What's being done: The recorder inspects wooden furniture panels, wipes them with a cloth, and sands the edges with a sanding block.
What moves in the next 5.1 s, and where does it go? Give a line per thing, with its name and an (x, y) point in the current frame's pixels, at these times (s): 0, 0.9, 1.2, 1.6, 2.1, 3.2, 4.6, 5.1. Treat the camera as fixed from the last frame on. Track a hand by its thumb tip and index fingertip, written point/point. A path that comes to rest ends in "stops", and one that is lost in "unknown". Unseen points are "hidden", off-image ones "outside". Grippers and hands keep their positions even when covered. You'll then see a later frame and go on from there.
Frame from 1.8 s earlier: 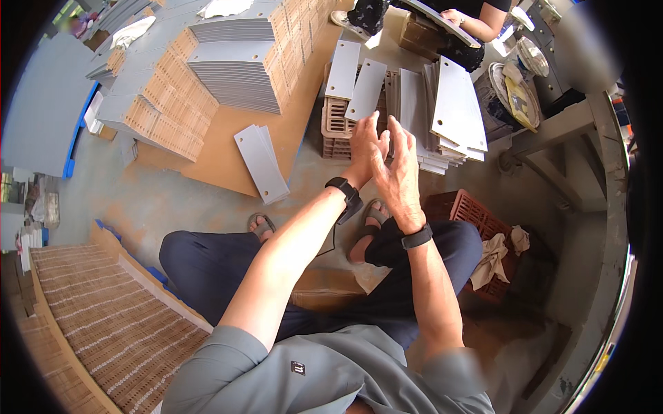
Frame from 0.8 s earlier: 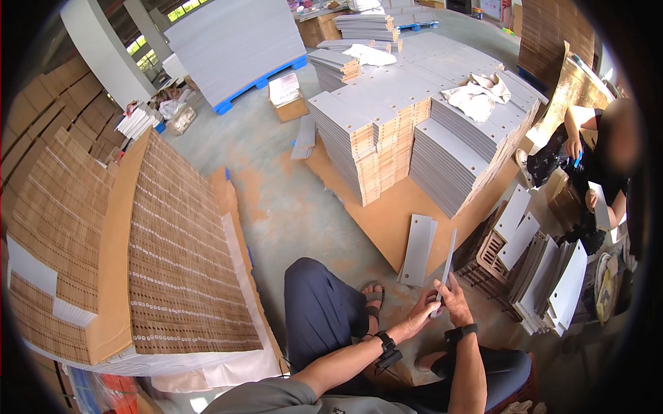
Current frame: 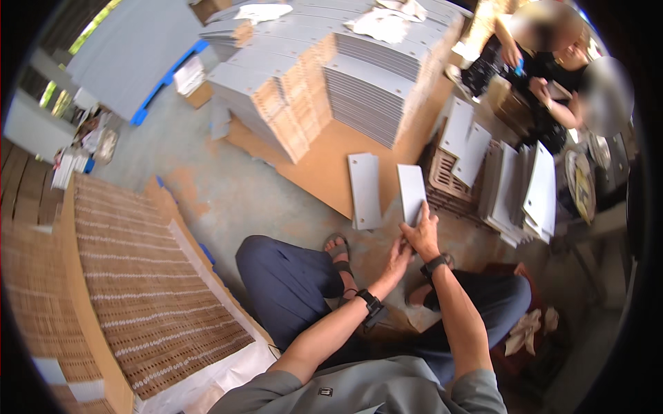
grey wooden panel: (412, 195) (504, 184) (504, 184) (504, 184) (504, 184) hidden hidden hidden
grey wooden panel: (364, 190) (364, 190) (364, 190) (357, 184) (406, 219) (492, 190) (510, 187) (510, 187)
grey wooden panel: hidden (366, 186) (366, 186) (366, 186) (366, 186) (366, 186) (391, 218) (391, 214)
left hand: (407, 243)/(402, 234) (440, 201)/(422, 178) (367, 217)/(333, 205) (371, 216)/(340, 200) (405, 245)/(410, 237) (477, 219)/(475, 209) (391, 251)/(399, 247) (375, 254)/(378, 255)
right hand: (403, 227)/(426, 201) (487, 229)/(501, 213) (469, 228)/(482, 208) (433, 225)/(442, 207) (400, 223)/(411, 210) (492, 235)/(517, 218) (386, 238)/(407, 223) (390, 257)/(406, 223)

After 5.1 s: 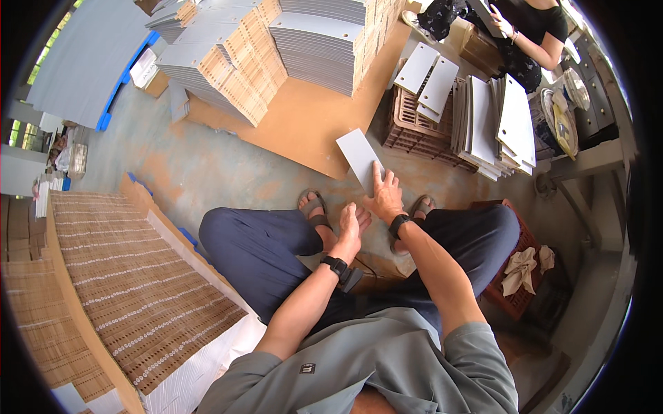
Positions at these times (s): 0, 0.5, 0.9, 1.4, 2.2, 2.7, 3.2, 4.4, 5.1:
grey wooden panel: (362, 161) (397, 137) (466, 121) (473, 115) (478, 112) (481, 118) stops
bundle of grey wooden panels: hidden hidden hidden hidden hidden (318, 28) (318, 28) (315, 37) (342, 77)
left hand: (350, 203)/(354, 204) (394, 152)/(398, 150) (462, 120)/(452, 115) (465, 113)/(447, 104) (493, 124)/(479, 111) (337, 84)/(326, 89) (312, 35)/(306, 64) (322, 38)/(314, 55) (336, 103)/(328, 94)
right hand: (366, 204)/(377, 167) (395, 181)/(423, 147) (468, 178)/(463, 180) (464, 152)/(455, 152) (464, 162)/(454, 158) (421, 143)/(410, 139) (379, 51)/(370, 62) (389, 48)/(379, 60) (353, 74)/(341, 78)

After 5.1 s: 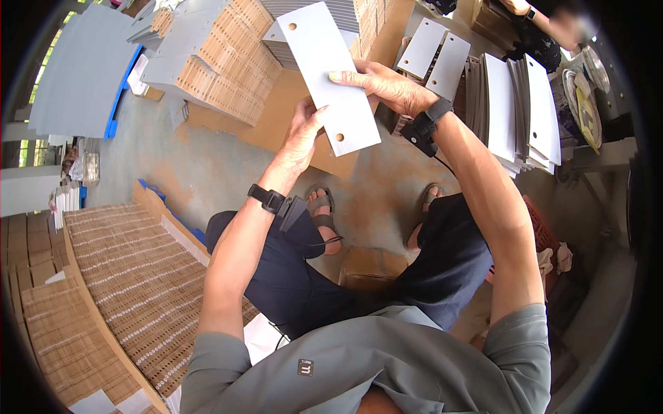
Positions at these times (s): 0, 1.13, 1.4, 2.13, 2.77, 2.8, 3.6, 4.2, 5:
bundle of grey wooden panels: (327, 79) (334, 122) (334, 119) (327, 129) (298, 159) (300, 157) (296, 135) (311, 140) (328, 124)
left hand: (329, 105)/(323, 90) (346, 149)/(318, 103) (347, 149)/(318, 105) (332, 129)/(321, 96) (271, 156)/(263, 145) (270, 150)/(261, 140) (271, 112)/(261, 118) (266, 155)/(251, 150) (320, 157)/(312, 153)
right hand: (342, 73)/(335, 71) (349, 152)/(347, 101) (348, 151)/(346, 104) (338, 127)/(342, 90) (310, 150)/(278, 157) (310, 147)/(277, 154) (290, 128)/(257, 145) (298, 146)/(277, 154) (324, 153)/(339, 142)

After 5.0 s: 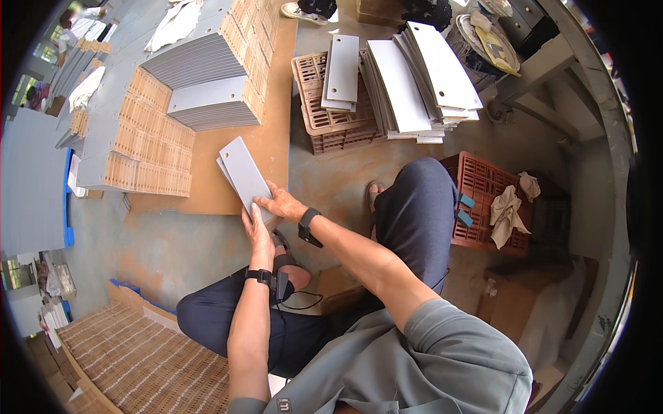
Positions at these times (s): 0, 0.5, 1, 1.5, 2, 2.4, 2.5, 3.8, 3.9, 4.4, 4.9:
grey wooden panel: hidden hidden (318, 164) (317, 172) (319, 171) (328, 172) (331, 168) (395, 85) stops
grey wooden panel: hidden hidden (248, 191) (248, 191) (248, 191) (248, 191) (248, 191) (244, 181) (243, 183) (265, 187) (296, 192)
left hand: (252, 206)/(245, 205) (262, 210)/(251, 203) (327, 213)/(316, 188) (314, 202)/(296, 183) (324, 202)/(316, 198) (332, 206)/(333, 206) (330, 204)/(332, 203) (271, 197)/(236, 196) (268, 198)/(234, 197) (281, 197)/(288, 187) (289, 202)/(290, 197)
right hand: (253, 201)/(265, 184) (271, 206)/(275, 195) (314, 182)/(297, 192) (334, 173)/(313, 179) (328, 179)/(320, 182) (336, 184)/(333, 185) (343, 178)/(336, 180) (334, 179)/(325, 182) (325, 183)/(318, 185) (285, 217)/(289, 186) (322, 214)/(325, 179)

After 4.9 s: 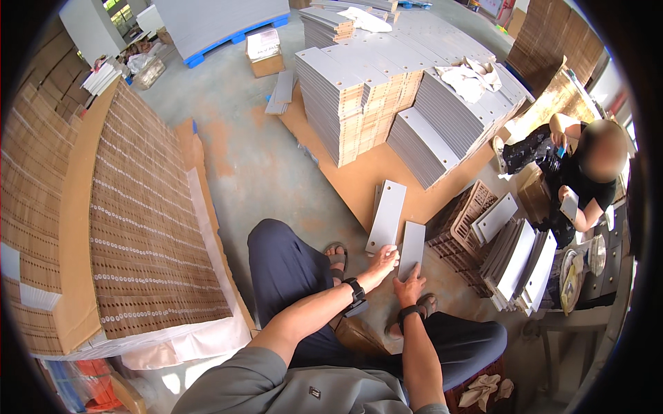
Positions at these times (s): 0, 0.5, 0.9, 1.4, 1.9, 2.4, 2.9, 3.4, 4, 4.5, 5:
grey wooden panel: (411, 252) (444, 244) (506, 260) (522, 264) (522, 264) (522, 264) (522, 264) hidden hidden hidden hidden
grey wooden panel: (386, 216) (386, 216) (386, 216) (386, 216) (406, 214) (421, 248) (425, 246) (525, 259) (524, 272) stops
grey wooden panel: hidden hidden hidden hidden hidden (390, 218) (390, 218) (390, 218) (387, 216) (417, 237) (419, 252)
left hand: (398, 251)/(398, 249) (427, 251)/(426, 250) (495, 254)/(489, 258) (417, 236)/(404, 212) (404, 239)/(389, 226) (399, 270)/(403, 267) (392, 269)/(391, 268) (388, 254)/(377, 237) (386, 253)/(365, 227) (408, 270)/(414, 264) (395, 276)/(389, 269)
right hand: (398, 280)/(423, 264) (445, 271)/(431, 258) (477, 304)/(467, 287) (460, 280)/(451, 271) (440, 263)/(431, 257) (404, 262)/(427, 250) (404, 270)/(429, 252) (508, 269)/(529, 261) (461, 254)/(472, 241) (409, 249)/(418, 238) (405, 272)/(430, 252)

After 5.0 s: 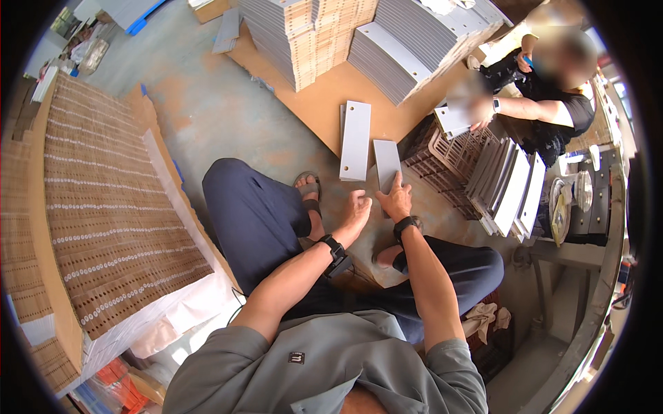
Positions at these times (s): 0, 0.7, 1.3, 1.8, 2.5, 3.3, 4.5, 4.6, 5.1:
grey wooden panel: (388, 172) (517, 177) hidden hidden hidden hidden hidden hidden hidden
grey wooden panel: (355, 141) (355, 141) (375, 144) (383, 160) (529, 179) (518, 191) hidden hidden hidden
grey wooden panel: hidden hidden (351, 142) (351, 142) (351, 142) (379, 155) (526, 191) stops
left hand: (367, 201)/(360, 194) (364, 176)/(334, 154) (371, 178)/(368, 172) (337, 182)/(322, 180) (340, 172)/(337, 179) (366, 194)/(370, 199) (344, 174)/(344, 172) (347, 176)/(349, 173) (361, 204)/(366, 203)
right hand: (377, 195)/(401, 171) (501, 190)/(522, 185) (384, 171)/(395, 159) (371, 195)/(394, 170) (507, 200)/(530, 193) (378, 172)/(381, 165) (511, 208)/(517, 200) (507, 196)/(526, 191) (358, 176)/(371, 159)

